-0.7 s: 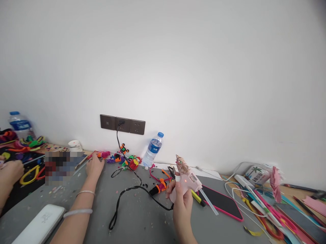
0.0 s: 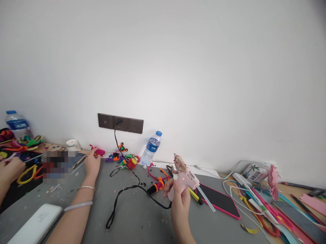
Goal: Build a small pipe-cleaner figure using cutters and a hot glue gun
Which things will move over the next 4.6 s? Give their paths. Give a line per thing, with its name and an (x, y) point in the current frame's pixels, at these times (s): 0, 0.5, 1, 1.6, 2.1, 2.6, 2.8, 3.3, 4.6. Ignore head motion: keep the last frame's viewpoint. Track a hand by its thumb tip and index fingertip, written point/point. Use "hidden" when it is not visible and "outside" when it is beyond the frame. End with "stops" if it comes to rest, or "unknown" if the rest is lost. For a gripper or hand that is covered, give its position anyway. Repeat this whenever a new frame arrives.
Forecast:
pink hot glue gun: (183, 178) (185, 177) (185, 178) (182, 178) (171, 178) (171, 176) (174, 175) (171, 177) (175, 183)
pink and orange pipe-cleaner figure: (98, 152) (104, 154) (106, 153) (104, 153) (114, 160) (158, 185) (158, 185) (156, 184) (157, 182)
left hand: (98, 155)/(97, 149) (104, 156)/(104, 155) (104, 155)/(104, 155) (103, 154)/(103, 153) (110, 161)/(111, 160) (147, 186)/(153, 191) (148, 188)/(154, 188) (147, 189)/(145, 197) (151, 183)/(147, 193)
right hand: (175, 180)/(172, 189) (177, 180)/(173, 189) (176, 179)/(172, 188) (174, 179)/(172, 189) (155, 183)/(157, 188) (156, 184)/(154, 181) (157, 181)/(154, 181) (153, 182)/(153, 184) (154, 184)/(155, 177)

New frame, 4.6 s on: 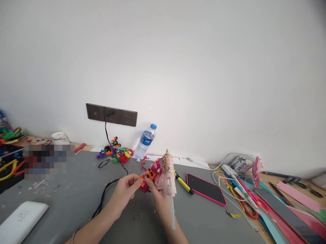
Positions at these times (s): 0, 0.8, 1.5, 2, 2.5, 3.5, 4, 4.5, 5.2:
pink hot glue gun: (168, 176) (170, 174) (173, 172) (163, 172) (159, 171) (162, 171) (142, 175) (143, 170) (150, 159)
pink and orange pipe-cleaner figure: (150, 176) (145, 170) (77, 146) (88, 149) (90, 151) stops
left hand: (143, 176)/(139, 187) (136, 170)/(135, 178) (83, 152)/(81, 155) (91, 156)/(86, 159) (89, 152)/(89, 158) (134, 179)/(134, 183) unknown
right hand: (147, 177)/(148, 170) (152, 174)/(152, 171) (157, 170)/(155, 169) (152, 179)/(147, 179) (152, 178)/(146, 169) (157, 178)/(152, 180) (141, 190)/(152, 167) unknown

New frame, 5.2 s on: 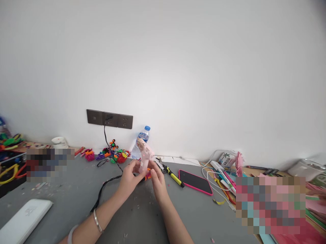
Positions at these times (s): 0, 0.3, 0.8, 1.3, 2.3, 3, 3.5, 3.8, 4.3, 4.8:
pink hot glue gun: (145, 156) (155, 161) (166, 166) (163, 167) (152, 167) (152, 168) (150, 167) (154, 167) (150, 168) (149, 169)
black, orange and magenta pipe-cleaner figure: (148, 175) (146, 174) (145, 173) (141, 157) (134, 150) stops
left hand: (148, 170)/(144, 169) (145, 174)/(147, 172) (140, 182)/(140, 181) (137, 168)/(136, 168) (135, 163)/(129, 165) stops
right hand: (152, 168)/(148, 160) (152, 167)/(145, 164) (162, 169)/(155, 173) (155, 171)/(152, 178) (148, 171)/(141, 173) (148, 172)/(141, 174) (146, 172)/(140, 175) (150, 172)/(142, 172) (144, 174)/(139, 174) (144, 174)/(140, 176)

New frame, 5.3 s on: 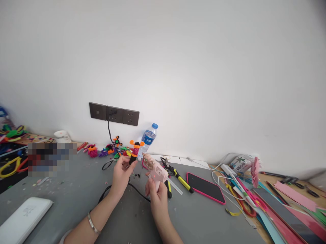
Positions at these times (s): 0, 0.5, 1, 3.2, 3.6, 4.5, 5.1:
pink hot glue gun: (157, 171) (159, 171) (155, 171) (157, 171) (176, 167) (94, 158) (80, 183)
black, orange and magenta pipe-cleaner figure: (135, 151) (137, 152) (138, 152) (136, 151) (140, 151) (155, 179) (167, 200)
right hand: (151, 178)/(145, 180) (154, 177)/(146, 179) (150, 178)/(143, 180) (151, 176)/(149, 187) (171, 169)/(168, 171) (95, 176)/(98, 160) (88, 194)/(92, 184)

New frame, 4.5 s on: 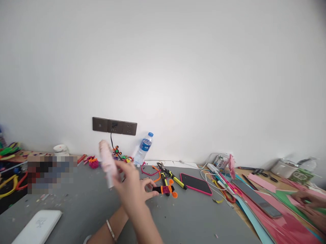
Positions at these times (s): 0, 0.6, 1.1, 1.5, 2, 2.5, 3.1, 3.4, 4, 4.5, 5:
pink hot glue gun: (108, 163) (89, 191) (93, 189) stops
black, orange and magenta pipe-cleaner figure: (156, 179) (167, 196) (146, 163) (141, 158) (140, 156) (142, 157) (145, 161) (147, 163) (151, 166) stops
right hand: (109, 177)/(111, 164) (96, 201)/(99, 192) unknown

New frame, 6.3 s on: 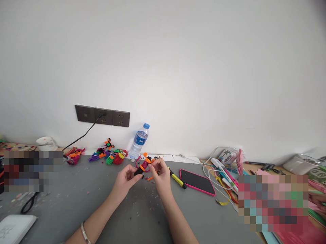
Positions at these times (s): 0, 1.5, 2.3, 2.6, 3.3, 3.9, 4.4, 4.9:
black, orange and magenta pipe-cleaner figure: (144, 165) (132, 155) (135, 157) (135, 157) (136, 159) (139, 171) (138, 175) (138, 174)
tiny black bead: hidden hidden hidden hidden (156, 162) (152, 164) (142, 173) (141, 173)
left hand: (141, 174)/(134, 176) (129, 162)/(125, 165) (131, 163)/(127, 166) (131, 164)/(127, 166) (132, 165)/(128, 166) (133, 164)/(132, 160) stops
right hand: (151, 163)/(153, 167) (136, 180)/(130, 177) (138, 178)/(137, 179) (141, 175)/(139, 177) (159, 161)/(158, 160) (153, 164)/(153, 168) (142, 172)/(142, 176) (141, 173)/(142, 175)

